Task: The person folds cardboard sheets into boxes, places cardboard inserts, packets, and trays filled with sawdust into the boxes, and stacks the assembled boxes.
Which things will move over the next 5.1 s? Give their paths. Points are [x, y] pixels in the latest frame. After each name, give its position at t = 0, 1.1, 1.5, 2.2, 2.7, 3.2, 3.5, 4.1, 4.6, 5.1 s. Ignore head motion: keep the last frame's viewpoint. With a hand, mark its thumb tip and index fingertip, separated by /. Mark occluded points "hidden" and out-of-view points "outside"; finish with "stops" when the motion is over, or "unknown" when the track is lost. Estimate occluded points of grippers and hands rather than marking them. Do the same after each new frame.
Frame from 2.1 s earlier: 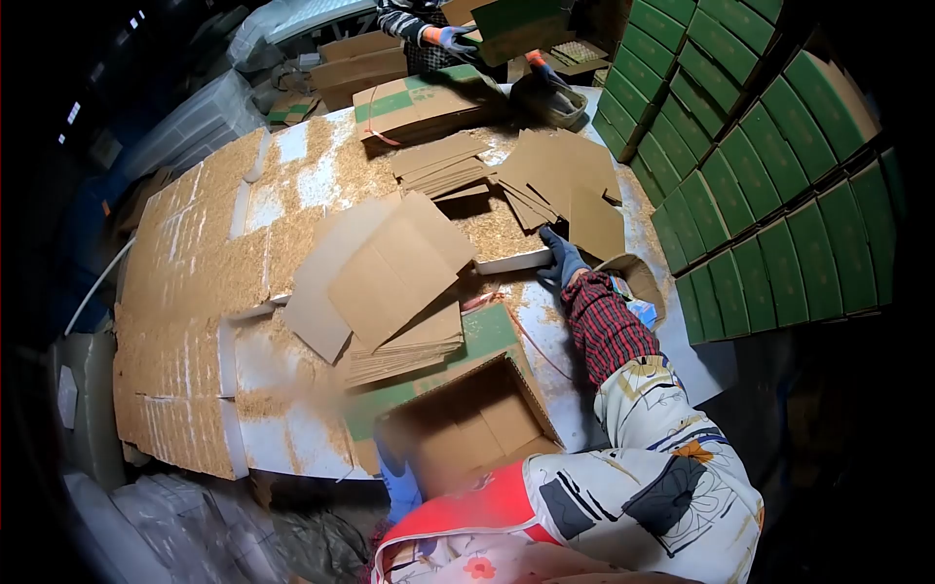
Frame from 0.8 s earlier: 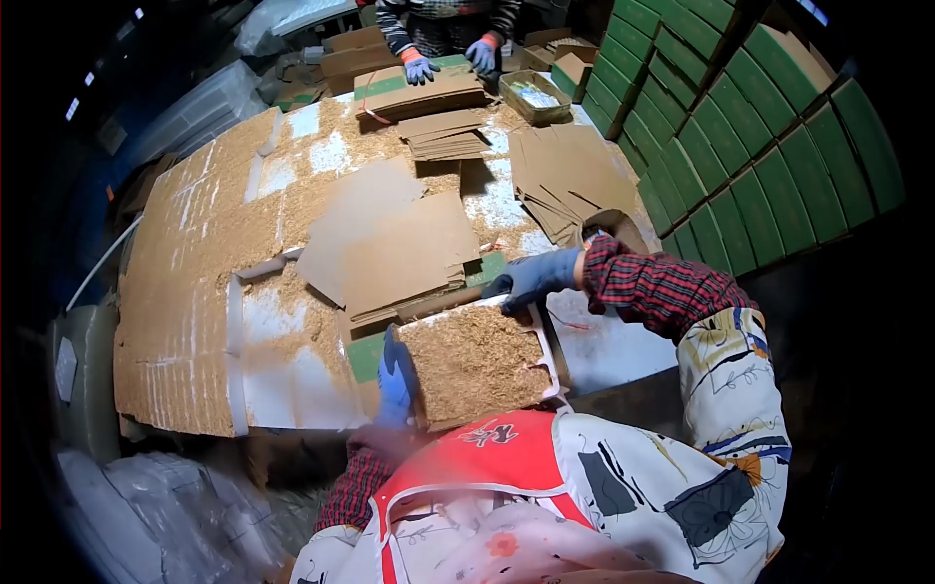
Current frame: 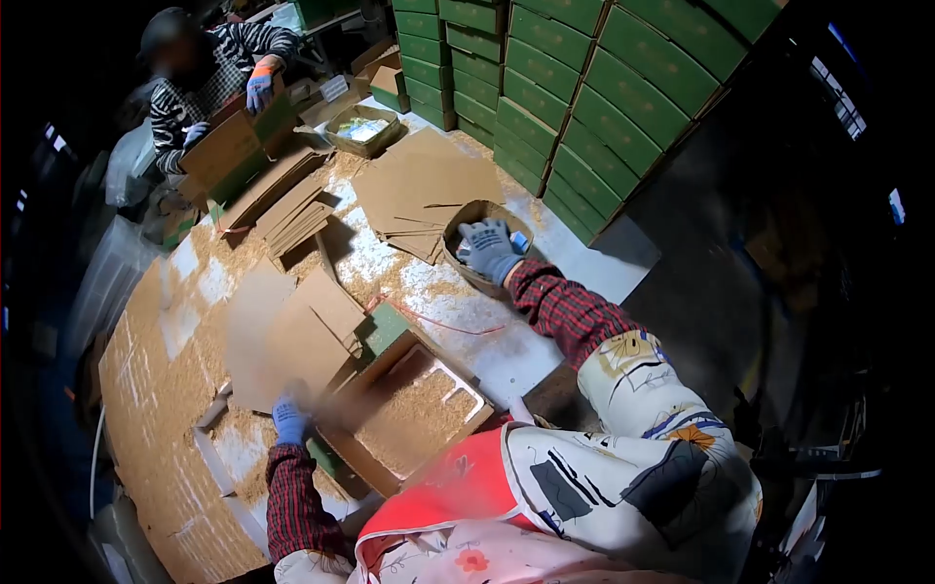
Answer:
green cardboard box: [402, 413] [402, 413] [487, 428] [411, 389] [391, 389] [407, 415] [545, 315] [553, 263] stops
cardboard insert sheet: [304, 343] [375, 395] [409, 396] [409, 396] [409, 396] [431, 412] [556, 311] hidden hidden hidden
left hand: [314, 405]/[296, 383] [386, 470]/[378, 440] [438, 456]/[445, 442] [376, 379]/[366, 363] [370, 453]/[336, 436] [390, 445]/[379, 427] [422, 458]/[430, 445] [472, 554]/[461, 550] [373, 567]/[364, 558] [386, 491]/[343, 467]
right hand: [458, 257]/[461, 235] [461, 365]/[456, 342] [613, 408]/[618, 397] [606, 421]/[605, 415] [507, 333]/[495, 326] [466, 402]/[467, 359] [581, 347]/[566, 340] [492, 464]/[495, 464] [416, 472]/[418, 460] [431, 387]/[436, 355]

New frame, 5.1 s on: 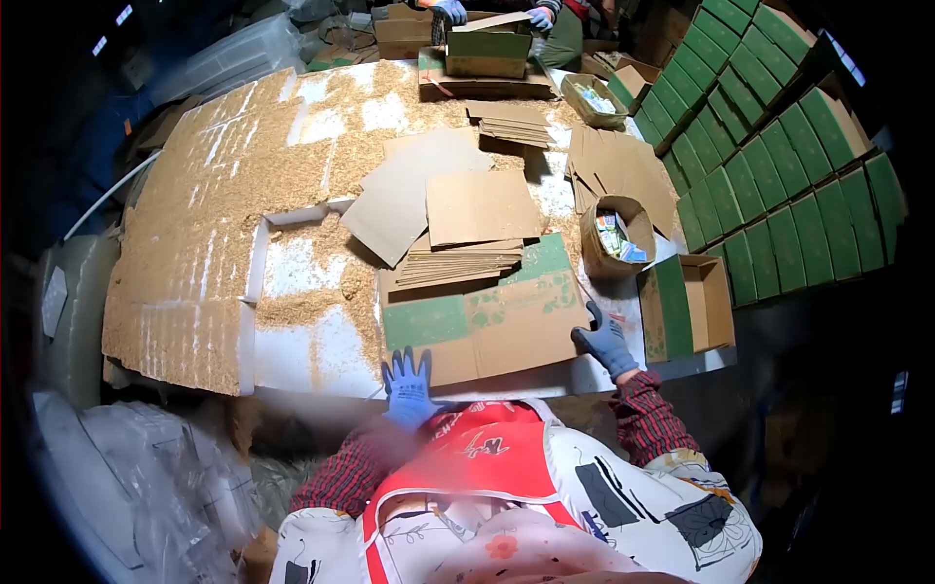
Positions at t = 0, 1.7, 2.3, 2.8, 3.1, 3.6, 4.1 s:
green cardboard box: [482, 321] [484, 307] [496, 326] [476, 343] [515, 343] [466, 335] [480, 328]
foam tray of sawdust: [205, 346] [205, 346] [209, 352] [310, 337] [440, 317] [471, 335] [494, 332]
left hand: [450, 398]/[425, 350] [365, 263]/[398, 259] [205, 376]/[216, 364] [250, 374]/[274, 357] [362, 342]/[371, 313] [417, 338]/[392, 326] [471, 226]/[462, 193]
right hand: [572, 330]/[583, 309] [564, 304]/[567, 255] [538, 291]/[542, 273] [521, 285]/[527, 274] [526, 294]/[522, 272] [602, 224]/[618, 212] [645, 236]/[646, 228]

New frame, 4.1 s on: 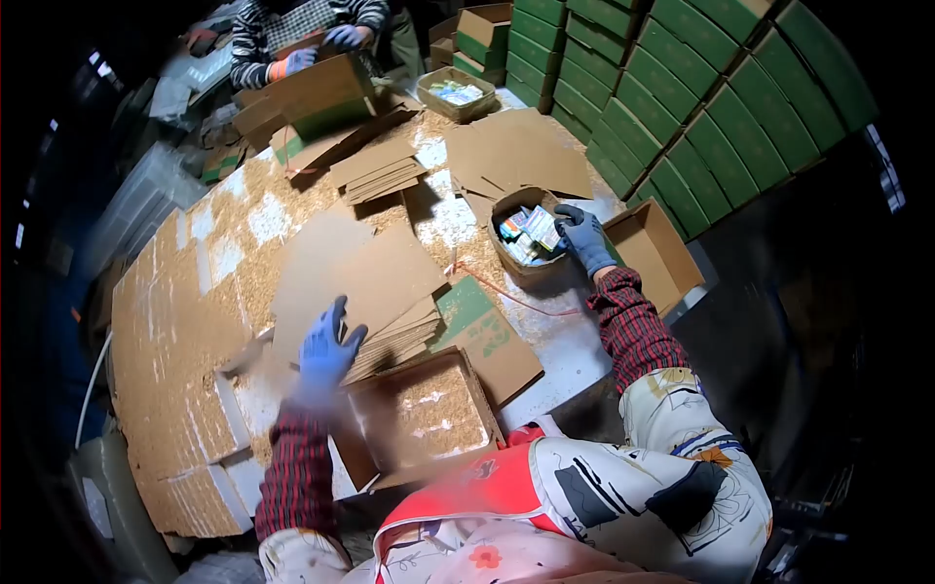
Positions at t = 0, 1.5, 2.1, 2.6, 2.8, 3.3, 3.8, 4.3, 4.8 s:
green cardboard box: [652, 260] [652, 260] [652, 260] [652, 260] [642, 261] [624, 321] [617, 314] stops
green cardboard box: [416, 418] [412, 415] [429, 414] [707, 343] [747, 337] [664, 277] stops
green cardboard box: hidden hidden [509, 367] [509, 367] [509, 367] [509, 367] [436, 388] [368, 466] [361, 459]
cardboard insert sheet: [377, 285] [405, 410] [430, 415] [706, 348] [749, 337] [664, 283] stops
left hand: [363, 329]/[341, 300] [402, 467]/[405, 459] [387, 416]/[362, 405] [611, 324]/[637, 295] [644, 315]/[642, 307] [558, 259]/[560, 269] [422, 445]/[372, 436] [388, 505]/[378, 463] [341, 452]/[329, 419]
right hand: [556, 223]/[555, 213] [435, 443]/[440, 425] [446, 397]/[475, 362] [724, 380]/[724, 366] [755, 375]/[763, 368] [683, 294]/[684, 287] [518, 370]/[534, 339] [460, 317]/[470, 285] [446, 366]/[450, 326]

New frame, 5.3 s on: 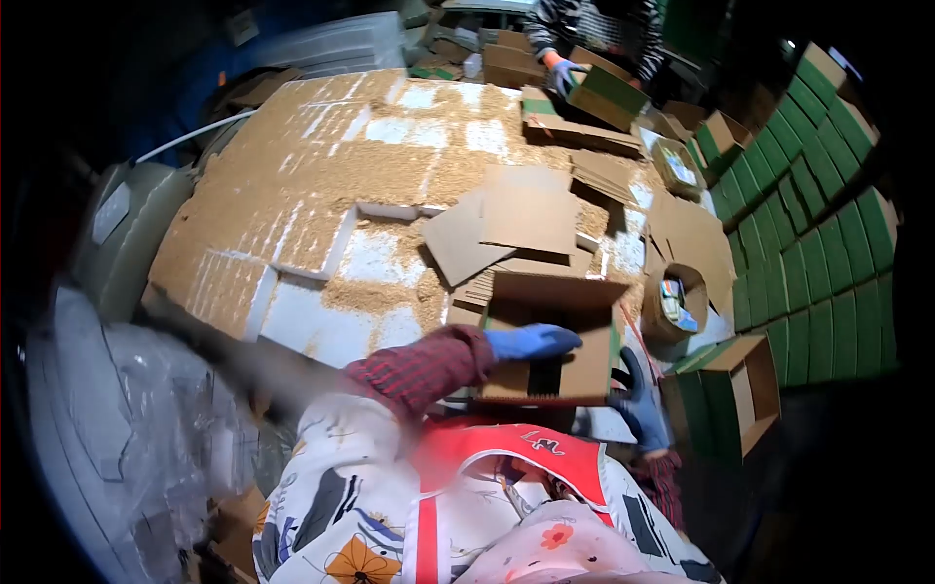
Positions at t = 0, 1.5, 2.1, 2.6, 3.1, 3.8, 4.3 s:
green cardboard box: [552, 339] [503, 341] [540, 330] [560, 354] [534, 320] [544, 329] [544, 329]
foam tray of sawdust: [310, 238] [311, 229] [444, 283] [494, 309] [511, 340] [509, 348] hidden
cardboard insert sheet: [459, 241] [459, 241] [459, 241] [459, 241] [459, 241] [474, 221] [515, 317]
small colorful packet: hidden hidden hidden hidden [676, 290] [705, 306] hidden
left hand: [568, 342]/[577, 347] [314, 248]/[300, 257] [362, 307]/[377, 289] [443, 314]/[443, 299] [488, 342]/[461, 321] [445, 219]/[439, 210] [466, 355]/[483, 358]
right hand: [604, 395]/[620, 352] [557, 308]/[577, 294] [563, 279]/[560, 279] [568, 281]/[562, 279] [682, 290]/[683, 287] [708, 303]/[717, 300] [585, 332]/[595, 309]

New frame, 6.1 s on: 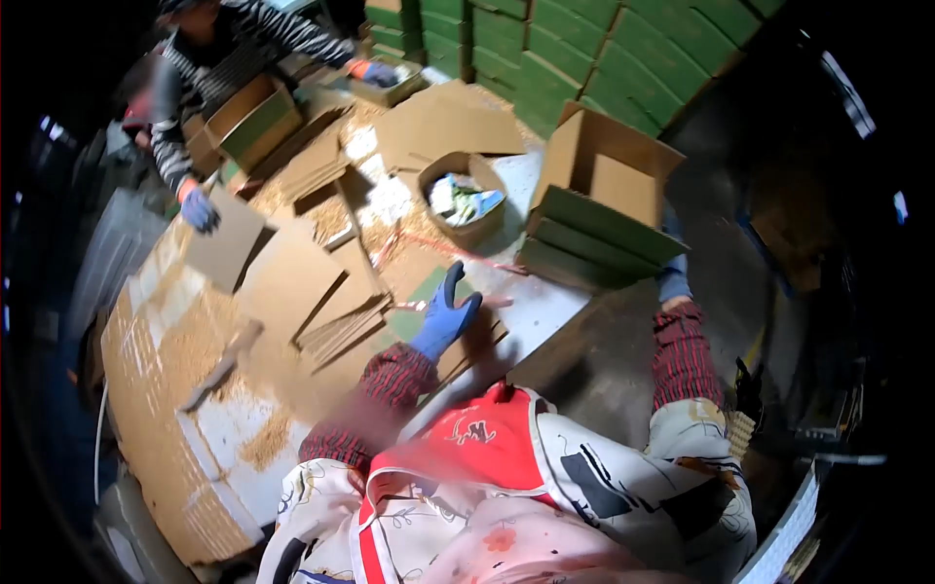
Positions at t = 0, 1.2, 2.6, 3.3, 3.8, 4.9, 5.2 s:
green cardboard box: [431, 299] [329, 347] [294, 417] [341, 398] [354, 380] [379, 380] [381, 371]
red plastic strap: [460, 304] hidden [482, 290] hidden hidden hidden hidden
left hand: [472, 309]/[450, 275] [230, 449]/[260, 432] [300, 493]/[290, 453] [296, 425]/[285, 400] [335, 372]/[299, 348] [289, 368]/[309, 359] [240, 376]/[233, 373]
right hand: [663, 239]/[643, 239] [462, 312]/[446, 295] [468, 275]/[477, 240] [375, 357]/[363, 316] [458, 407]/[411, 368] [394, 325]/[393, 294] [389, 313]/[399, 299]

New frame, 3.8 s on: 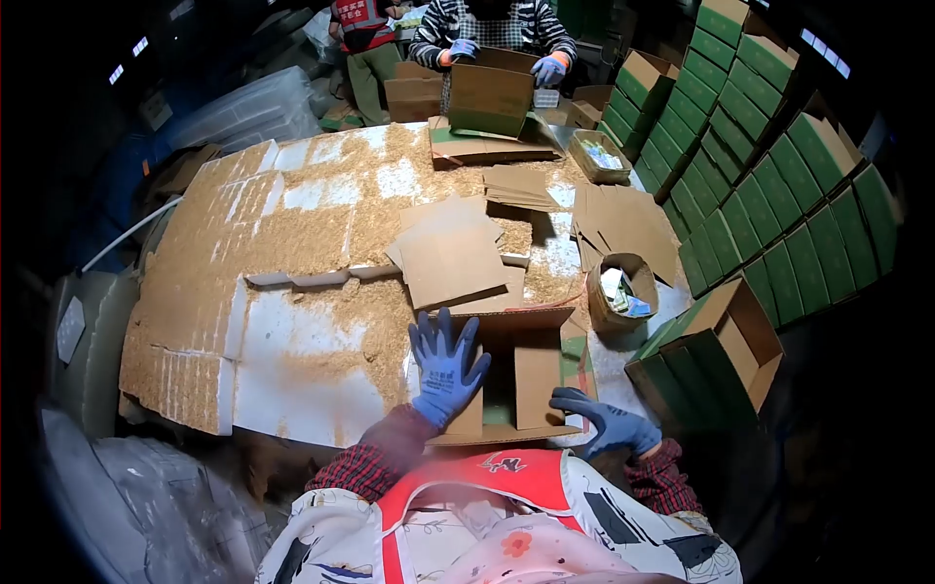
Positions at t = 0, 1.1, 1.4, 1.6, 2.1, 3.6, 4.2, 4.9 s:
green cardboard box: [504, 377] [495, 389] [487, 382] [492, 388] [493, 385] [523, 414] [492, 365] [491, 359]
foam tray of sawdust: [321, 248] [321, 248] [316, 248] [317, 261] [309, 350] [452, 367] [470, 389] [470, 389]
small colorful packet: hidden hidden hidden hidden hidden hidden [613, 279] [524, 345]
left hand: [485, 359]/[475, 321] [411, 327]/[426, 333] [341, 299]/[333, 291] [333, 303]/[323, 297] [287, 381]/[291, 387] [416, 374]/[423, 359] [457, 395]/[435, 362] [437, 256]/[436, 243]
right hand: [573, 444]/[557, 395] [549, 355]/[560, 332] [532, 343]/[542, 338] [538, 345]/[548, 338] [540, 340]/[547, 333] [525, 320]/[516, 320] [611, 286]/[633, 273] [550, 377]/[563, 347]

